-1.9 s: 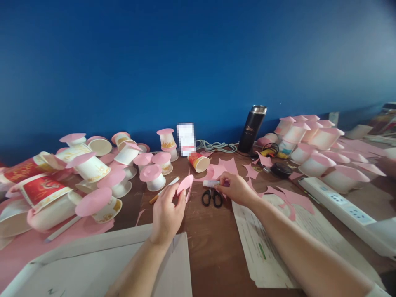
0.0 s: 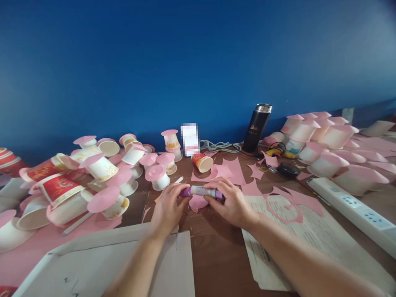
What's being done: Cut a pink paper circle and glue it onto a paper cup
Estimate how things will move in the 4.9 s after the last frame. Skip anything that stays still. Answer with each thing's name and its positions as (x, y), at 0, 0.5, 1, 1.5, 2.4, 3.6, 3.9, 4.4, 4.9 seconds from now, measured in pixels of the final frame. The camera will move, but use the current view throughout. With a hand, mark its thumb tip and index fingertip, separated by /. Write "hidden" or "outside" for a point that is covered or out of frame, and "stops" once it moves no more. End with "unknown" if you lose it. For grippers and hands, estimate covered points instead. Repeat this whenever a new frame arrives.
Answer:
pink paper circle: (198, 202) (198, 202) (198, 202) (198, 202) (198, 200) (196, 189) (194, 186) (198, 187) (198, 186)
purple and white glue stick: (207, 192) (206, 194) (206, 196) (207, 190) (218, 181) (218, 173) stops
purple glue stick cap: (185, 192) (188, 194) (191, 197) (191, 192) (204, 178) (207, 170) stops
left hand: (188, 195)/(189, 187) (189, 197)/(191, 188) (190, 200)/(194, 191) (189, 197)/(193, 184) (188, 198)/(191, 197) unknown
right hand: (208, 196)/(204, 189) (208, 198)/(203, 190) (206, 199)/(201, 190) (207, 192)/(204, 184) (208, 195)/(209, 184) (207, 191)/(208, 175) (205, 189)/(206, 176) (202, 192)/(205, 198) (201, 191)/(205, 197)

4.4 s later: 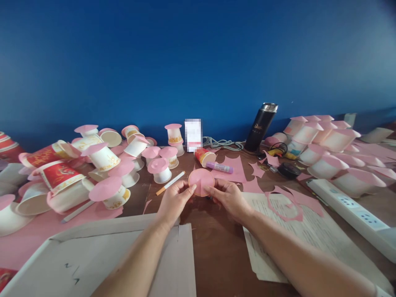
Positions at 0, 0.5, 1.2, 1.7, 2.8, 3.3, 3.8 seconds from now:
pink paper circle: (201, 181) (202, 180) (202, 181) (202, 181) (206, 185) (206, 189) (200, 184)
left hand: (197, 185)/(197, 188) (200, 185)/(198, 188) (202, 187)/(199, 188) (202, 188)/(201, 188) (208, 195)/(200, 188) (208, 197)/(201, 189) (190, 187)/(192, 186)
right hand: (205, 186)/(207, 192) (205, 185)/(207, 191) (205, 185)/(208, 191) (204, 185)/(207, 192) (204, 187)/(203, 188) (206, 185)/(203, 187) (228, 168)/(213, 171)

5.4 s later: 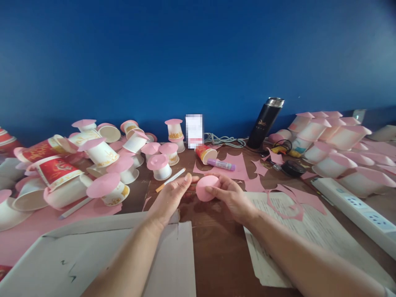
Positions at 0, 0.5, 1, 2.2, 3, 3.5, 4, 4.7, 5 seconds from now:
pink paper circle: (207, 187) (206, 186) (205, 188) (199, 184) (182, 177) (181, 186) (190, 185) stops
purple and white glue stick: (225, 166) (225, 166) (225, 166) (225, 166) (223, 166) (226, 167) (241, 152) stops
purple glue stick cap: (212, 163) (212, 163) (212, 163) (212, 163) (211, 163) (212, 161) (234, 139) (240, 139) (239, 139)
left hand: (192, 177)/(199, 183) (204, 188)/(200, 189) (203, 188)/(200, 193) unknown
right hand: (207, 186)/(205, 176) (207, 186)/(204, 178) (208, 185)/(204, 176) (207, 186)/(203, 177) (230, 165)/(228, 158) (232, 172)/(230, 162) (242, 161)/(242, 155) stops

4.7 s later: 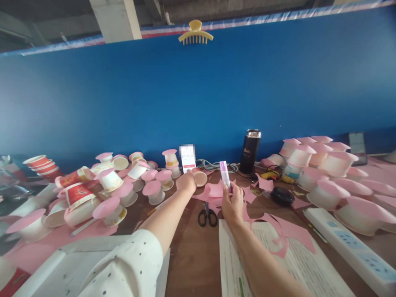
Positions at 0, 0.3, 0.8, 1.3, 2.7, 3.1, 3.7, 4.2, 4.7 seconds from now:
purple and white glue stick: (226, 178) (224, 178) (219, 180) (216, 181) (188, 197) (189, 196) (198, 195) (200, 197) (215, 188)
purple glue stick cap: (223, 167) (222, 167) (216, 169) (213, 169) (176, 192) (175, 194) (184, 198) (188, 203) (171, 187)
red paper cup: (198, 177) (189, 182) (190, 210) (180, 224) stops
left hand: (194, 177)/(191, 175) (182, 190)/(178, 187) (172, 215)/(178, 212) (166, 208)/(165, 199) (172, 197)/(172, 186) (169, 196)/(170, 192) (181, 205)/(179, 195) (186, 210)/(185, 200) (168, 192)/(165, 186)
right hand: (226, 185)/(226, 182) (224, 185)/(225, 182) (220, 188)/(222, 184) (218, 188)/(219, 183) (201, 202)/(194, 190) (198, 200)/(201, 186) (205, 195)/(203, 187) (201, 196)/(199, 202) (222, 181)/(219, 185)

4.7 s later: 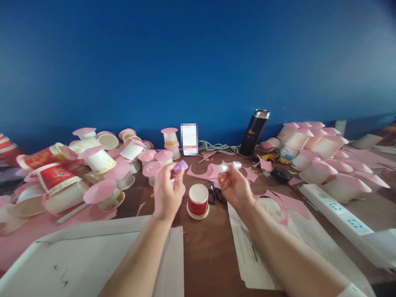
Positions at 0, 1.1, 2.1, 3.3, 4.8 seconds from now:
purple and white glue stick: (229, 167) (228, 170) (224, 179) (221, 177) (219, 187)
purple glue stick cap: (181, 167) hidden hidden (192, 182) (192, 182)
left hand: (180, 172)/(175, 166) (205, 208)/(199, 180) (204, 206)/(201, 186) (203, 209)/(201, 192) (207, 204)/(197, 186)
right hand: (235, 160)/(231, 165) (229, 166)/(225, 171) (216, 186)/(215, 182) (214, 181)/(214, 182) (210, 192)/(210, 187)

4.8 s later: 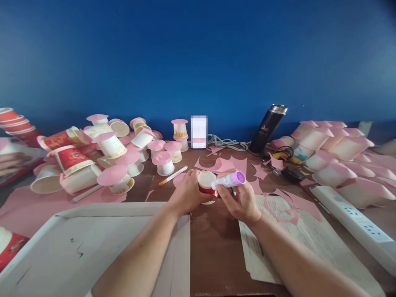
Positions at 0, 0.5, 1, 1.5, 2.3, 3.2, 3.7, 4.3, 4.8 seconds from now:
purple and white glue stick: (230, 180) (233, 173) (231, 174) (233, 174) (236, 172) (231, 178) (232, 175) (235, 172) (231, 178)
left hand: (215, 196)/(205, 178) (212, 203)/(206, 182) (214, 203)/(205, 181) (215, 207)/(210, 185) (216, 205)/(206, 184) (215, 204)/(206, 187) (213, 207)/(211, 189) (211, 213)/(213, 185) (212, 204)/(209, 190)
right hand: (220, 184)/(220, 179) (224, 177)/(225, 177) (223, 177)/(224, 177) (223, 178)/(224, 178) (228, 176)/(227, 176) (223, 180)/(220, 178) (226, 179)/(223, 177) (227, 174)/(226, 175) (221, 182)/(220, 180)

